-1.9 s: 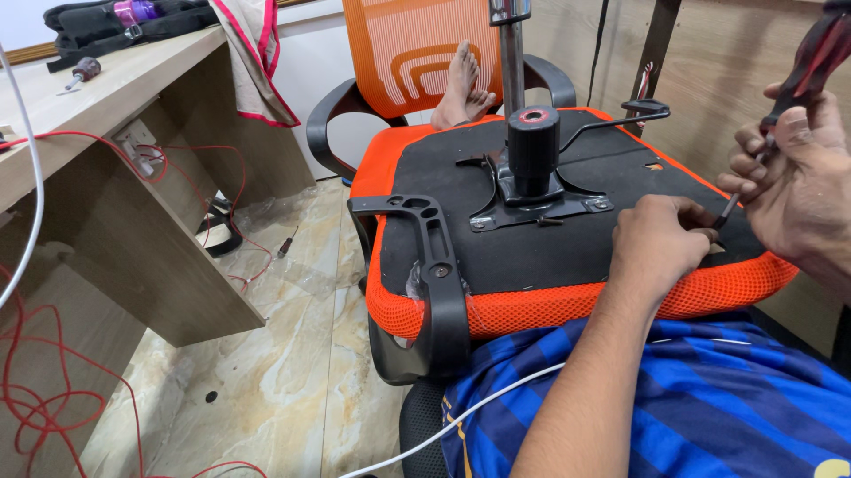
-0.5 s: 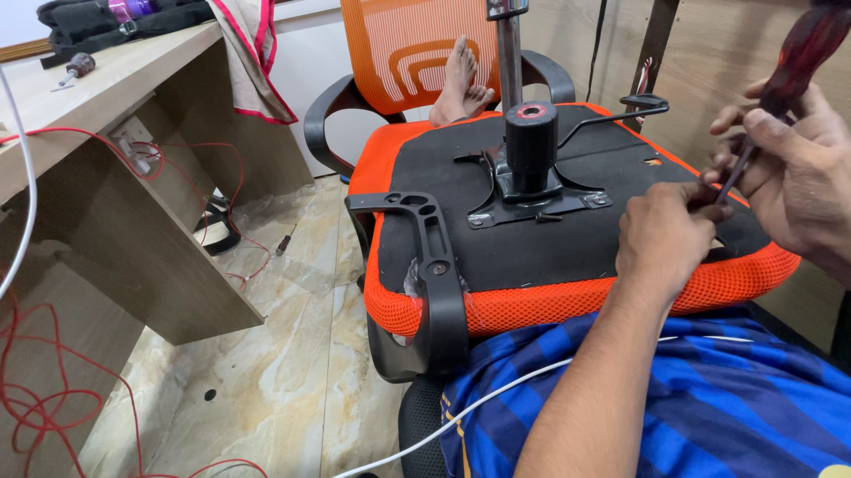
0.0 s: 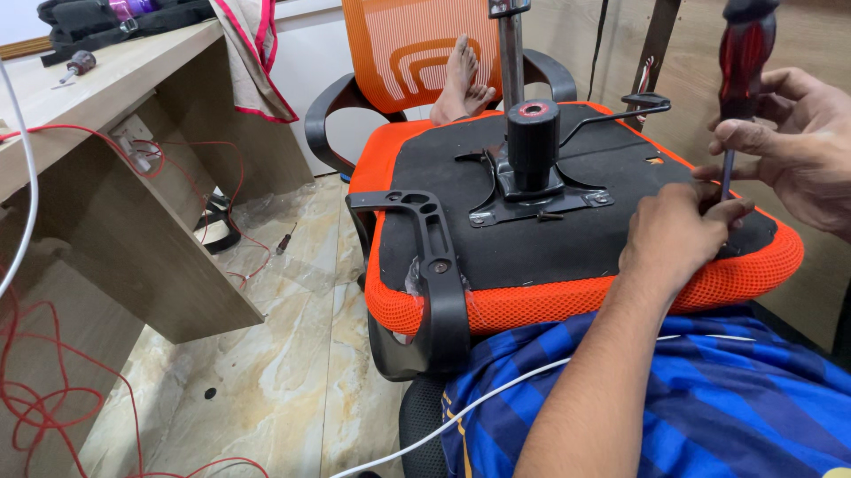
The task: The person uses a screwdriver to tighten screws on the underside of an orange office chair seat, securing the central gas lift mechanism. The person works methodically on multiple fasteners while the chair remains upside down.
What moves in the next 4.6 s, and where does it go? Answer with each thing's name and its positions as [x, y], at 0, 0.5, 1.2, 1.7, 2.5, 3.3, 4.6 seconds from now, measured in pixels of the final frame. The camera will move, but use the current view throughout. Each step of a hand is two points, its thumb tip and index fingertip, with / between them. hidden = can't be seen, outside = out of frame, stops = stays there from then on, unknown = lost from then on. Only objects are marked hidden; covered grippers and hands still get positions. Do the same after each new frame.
red and black handled screwdriver: [739, 90] [740, 91] [751, 91] [750, 92] [774, 91] stops
left hand: [738, 208]/[729, 209] [735, 203]/[732, 207] [737, 214]/[725, 207] [730, 209]/[726, 200] [734, 210]/[731, 198] [726, 216]/[729, 198] [731, 209]/[732, 190]
right hand: [728, 125]/[734, 92] [739, 123]/[720, 101] [744, 134]/[734, 110] [752, 128]/[718, 118] [742, 132]/[757, 101] [747, 120]/[720, 109] [748, 129]/[737, 113]

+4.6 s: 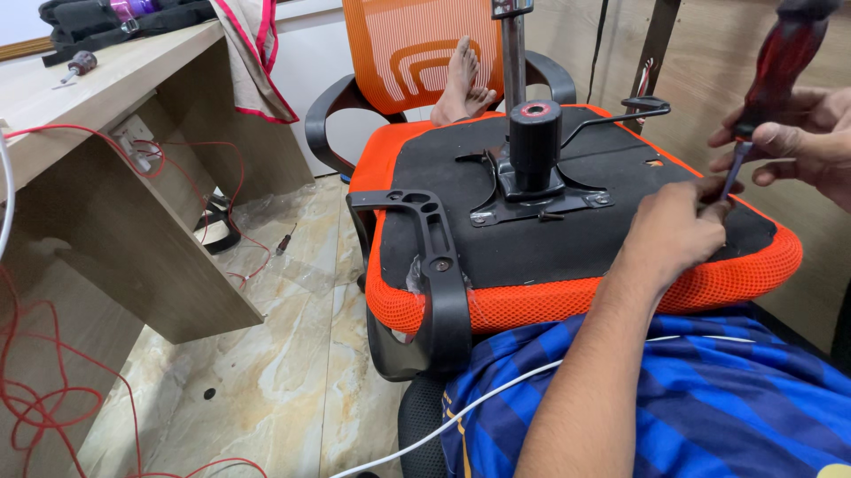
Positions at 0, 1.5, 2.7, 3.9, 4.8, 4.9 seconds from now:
red and black handled screwdriver: [767, 93] [769, 92] [769, 97] [770, 97] [750, 101] [758, 101]
right hand: [747, 130]/[736, 114] [745, 144]/[724, 120] [752, 139]/[730, 127] [737, 145]/[752, 111] [749, 142]/[732, 120] [743, 147]/[742, 117]

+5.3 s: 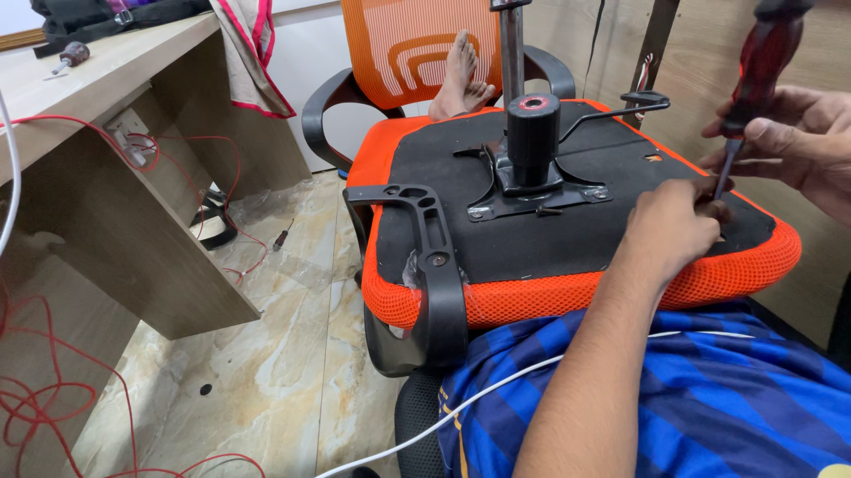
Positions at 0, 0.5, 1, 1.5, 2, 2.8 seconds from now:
red and black handled screwdriver: [753, 90] [737, 95] [732, 95] [744, 93] [781, 96] [752, 101]
right hand: [750, 127]/[732, 109] [748, 134]/[728, 114] [751, 131]/[725, 111] [754, 126]/[725, 108] [748, 133]/[722, 114] [732, 151]/[741, 116]

